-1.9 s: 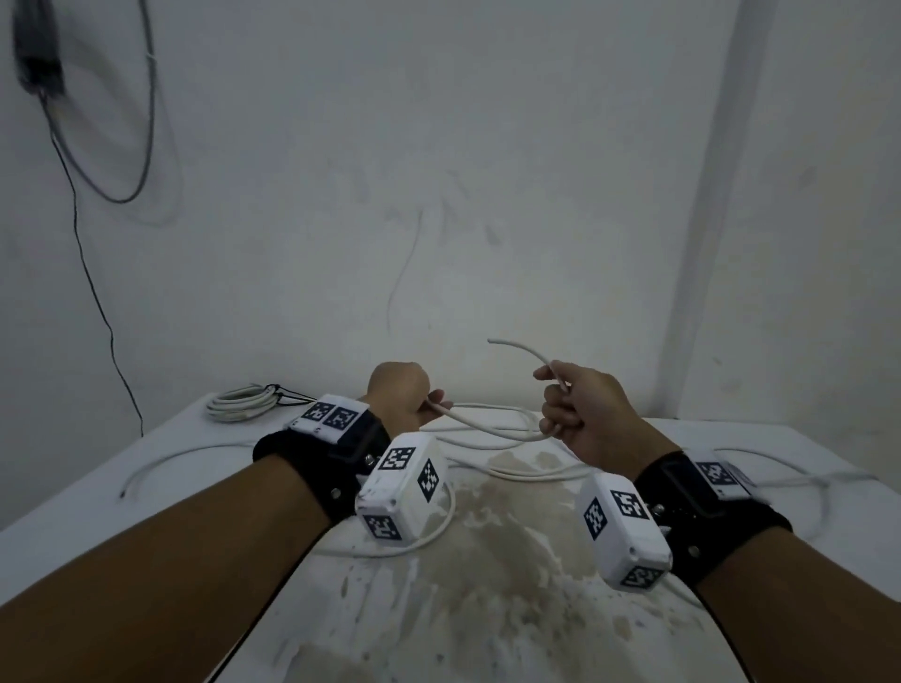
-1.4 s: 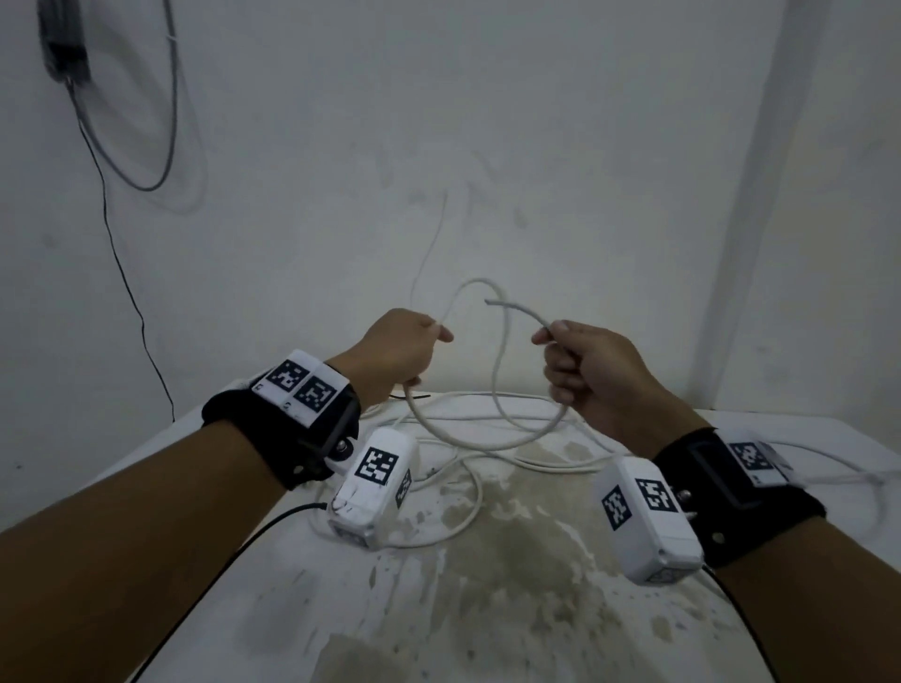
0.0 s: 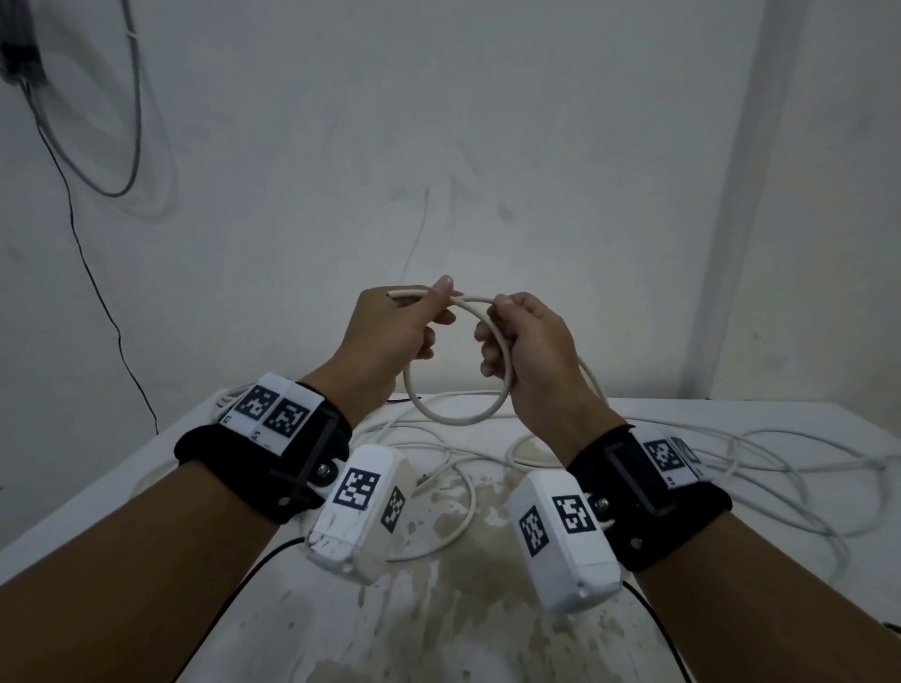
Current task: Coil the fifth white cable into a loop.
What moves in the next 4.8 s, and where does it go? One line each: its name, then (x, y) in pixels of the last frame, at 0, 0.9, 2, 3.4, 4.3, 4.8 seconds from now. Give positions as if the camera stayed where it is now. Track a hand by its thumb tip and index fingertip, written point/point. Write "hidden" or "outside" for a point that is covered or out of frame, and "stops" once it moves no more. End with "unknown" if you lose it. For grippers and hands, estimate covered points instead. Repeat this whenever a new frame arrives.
short white cable: (458, 363) (460, 379) (463, 386) (550, 317) (483, 358) (473, 372)
left hand: (447, 276)/(460, 294) (464, 301)/(465, 316) (463, 306)/(452, 327) (499, 303)/(521, 313) (464, 297)/(489, 311) (489, 301)/(495, 331)
right hand: (496, 302)/(489, 316) (480, 307)/(473, 339) (466, 316)/(470, 355) (613, 302)/(605, 322) (529, 331)/(529, 358) (516, 327)/(521, 357)

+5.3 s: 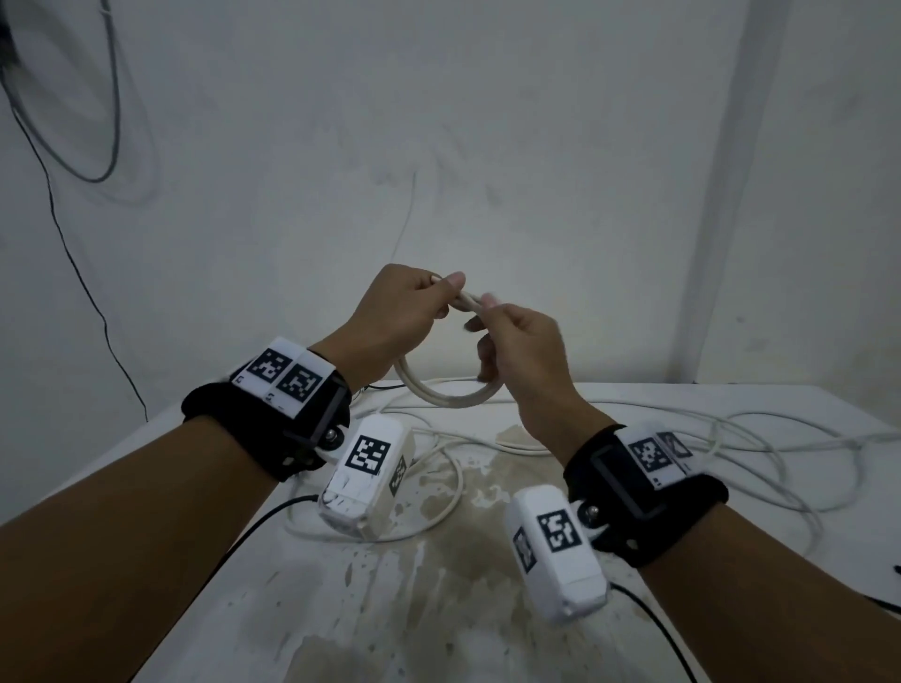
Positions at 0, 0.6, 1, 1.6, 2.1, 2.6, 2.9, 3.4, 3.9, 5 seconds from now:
short white cable: (449, 352) (443, 339) (445, 345) (489, 339) (517, 321) (479, 330) (491, 315) (466, 333) (452, 347) (450, 370)
left hand: (458, 272)/(466, 305) (447, 254)/(453, 291) (458, 257)/(465, 293) (475, 291)/(474, 317) (482, 413)/(481, 457) (411, 354)/(426, 356) (393, 348)/(415, 348) (401, 310)/(430, 307) (393, 303)/(426, 320) (377, 319)/(411, 337)
right hand: (488, 296)/(471, 329) (485, 301)/(485, 318) (487, 311)/(460, 328) (529, 292)/(521, 324) (572, 286)/(548, 314) (545, 302)/(521, 329) (556, 284)/(539, 312) (519, 298)/(509, 340) (490, 318)/(477, 334) (501, 321)/(467, 322)

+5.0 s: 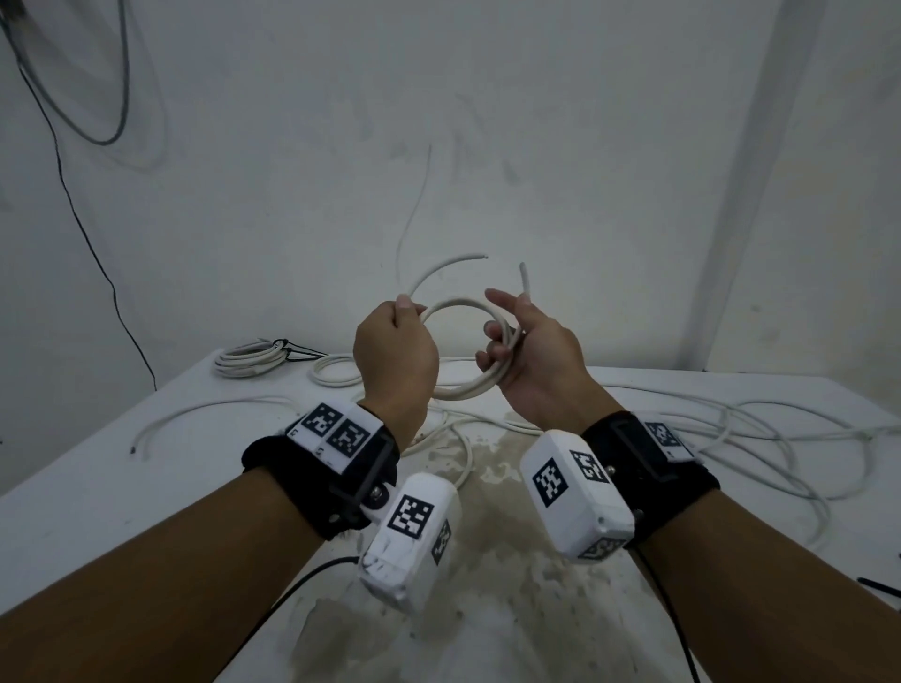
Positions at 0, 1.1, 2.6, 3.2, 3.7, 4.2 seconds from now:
short white cable: (466, 345) (471, 337) (465, 354) (464, 345) (466, 318) (461, 344)
left hand: (394, 291)/(428, 311) (381, 310)/(407, 330) (439, 294)/(467, 302) (448, 270)/(466, 297) (408, 277)/(447, 299) (454, 262)/(472, 290)
right hand: (520, 298)/(485, 297) (535, 305)/(502, 306) (505, 286)/(484, 335) (501, 302)/(477, 314) (514, 286)/(479, 301) (495, 293)/(467, 312)

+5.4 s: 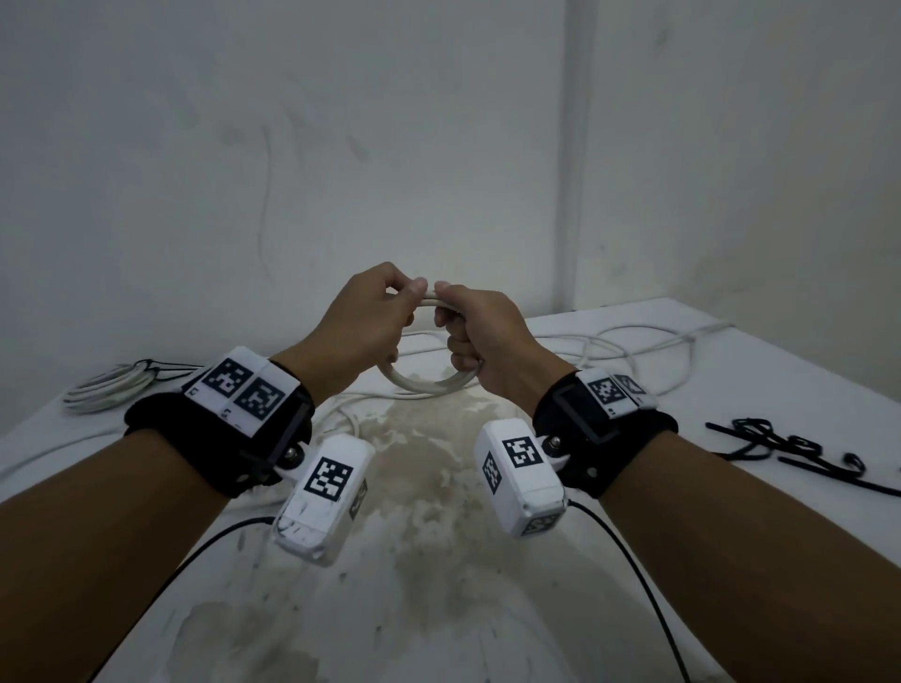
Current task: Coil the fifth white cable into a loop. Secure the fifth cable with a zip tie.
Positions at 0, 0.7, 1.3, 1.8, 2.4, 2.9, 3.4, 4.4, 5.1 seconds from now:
short white cable: (427, 346) (546, 385) (521, 380) (481, 376) (333, 381) (348, 371) (341, 373) (343, 372) (349, 373)
black zip tie: hidden hidden (758, 416) (514, 352) (358, 317) (357, 329) (318, 325) (355, 337) (357, 330)
left hand: (421, 271)/(416, 295) (545, 313)/(537, 336) (518, 305)/(509, 331) (473, 307)/(463, 331) (323, 318)/(330, 338) (334, 322)/(345, 332) (319, 339)/(317, 345) (333, 317)/(349, 326) (345, 312)/(359, 324)
right hand: (439, 285)/(446, 319) (689, 373)/(691, 380) (757, 390)/(774, 394) (538, 329)/(532, 325) (336, 331)/(324, 326) (362, 330)/(354, 311) (310, 326)/(315, 327) (340, 312)/(341, 291) (352, 303)/(360, 315)

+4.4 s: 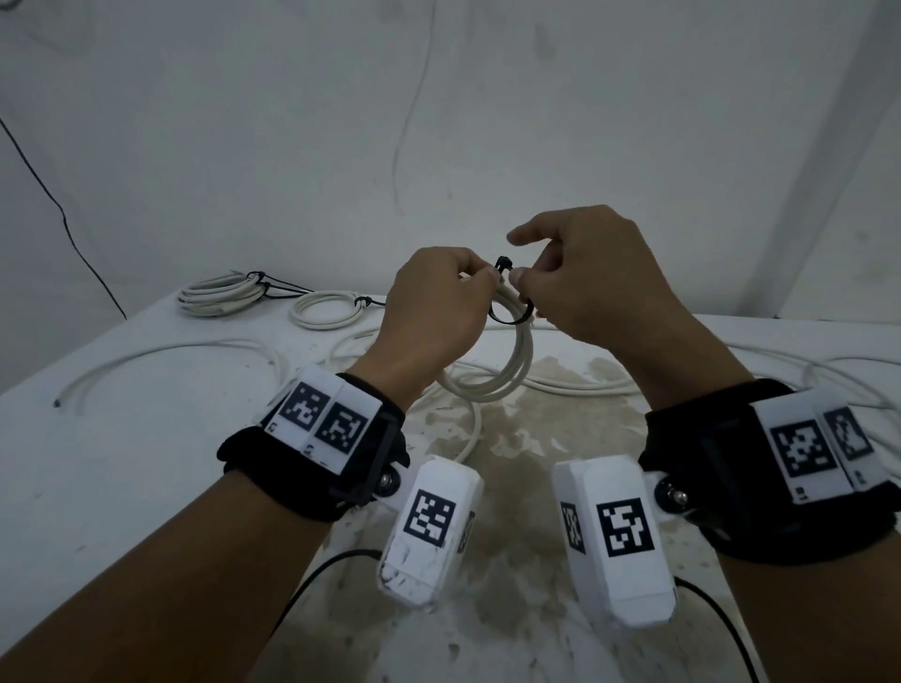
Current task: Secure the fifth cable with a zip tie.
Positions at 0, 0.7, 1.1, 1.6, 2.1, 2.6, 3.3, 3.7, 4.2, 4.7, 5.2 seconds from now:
short white cable: (486, 345) (495, 349) (514, 361) (526, 353) (539, 350) (529, 333) (526, 359) (525, 358) (532, 372) (515, 372) (497, 358)
black zip tie: (512, 301) (517, 291) (548, 285) (540, 240) (563, 252) (553, 210) (550, 242) (551, 244) (549, 258) (537, 261) (534, 255)
left hand: (489, 266)/(509, 283) (509, 263)/(525, 284) (548, 279)/(557, 304) (519, 277)/(527, 305) (534, 262)/(547, 272) (518, 253)/(538, 272) (527, 279)/(542, 302) (522, 283)/(543, 296) (527, 296)/(543, 309) (517, 299)/(519, 318) (509, 286)/(515, 302)
right hand: (503, 261)/(506, 231) (522, 251)/(526, 270) (566, 240)/(562, 246) (531, 218)/(553, 236) (560, 223)/(562, 254) (537, 218)/(552, 232) (534, 246)/(560, 261) (534, 249)/(560, 267) (529, 271)/(555, 290) (519, 272)/(547, 289) (519, 257)/(536, 284)

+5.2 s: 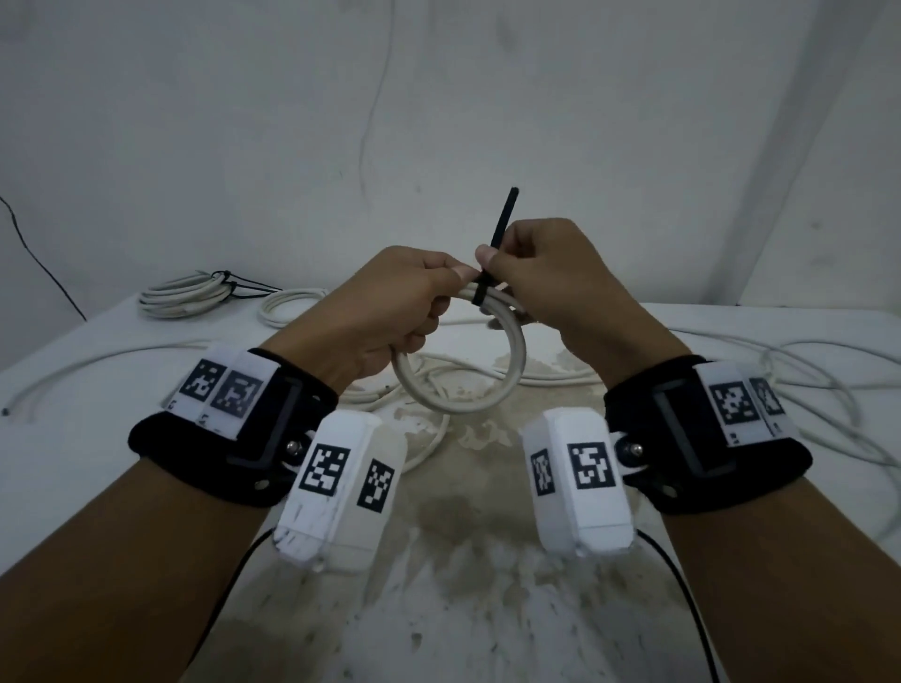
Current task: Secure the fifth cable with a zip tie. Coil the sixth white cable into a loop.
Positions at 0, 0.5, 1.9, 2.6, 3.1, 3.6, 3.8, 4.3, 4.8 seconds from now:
short white cable: (460, 349) (403, 318) (291, 302) stops
black zip tie: (496, 246) (448, 186) (318, 289) (349, 298) stops
long white cable: (434, 373) (434, 373) (434, 373) (434, 373) (434, 373) (471, 357) (443, 291) (471, 310) (430, 390)
left hand: (469, 277)/(475, 293) (369, 226)/(383, 261) (215, 308)/(223, 326) (296, 308)/(297, 326) (446, 381)/(424, 378) (408, 432)/(386, 418) (411, 413)/(388, 427) (402, 407)/(390, 402) (280, 411)/(277, 421)
right hand: (478, 248)/(497, 275) (401, 236)/(424, 227) (307, 294)/(319, 301) (483, 306)/(489, 314) (578, 410)/(587, 385) (558, 361)/(574, 361) (593, 280)/(606, 288) (633, 268)/(649, 291) (570, 365)/(598, 404)

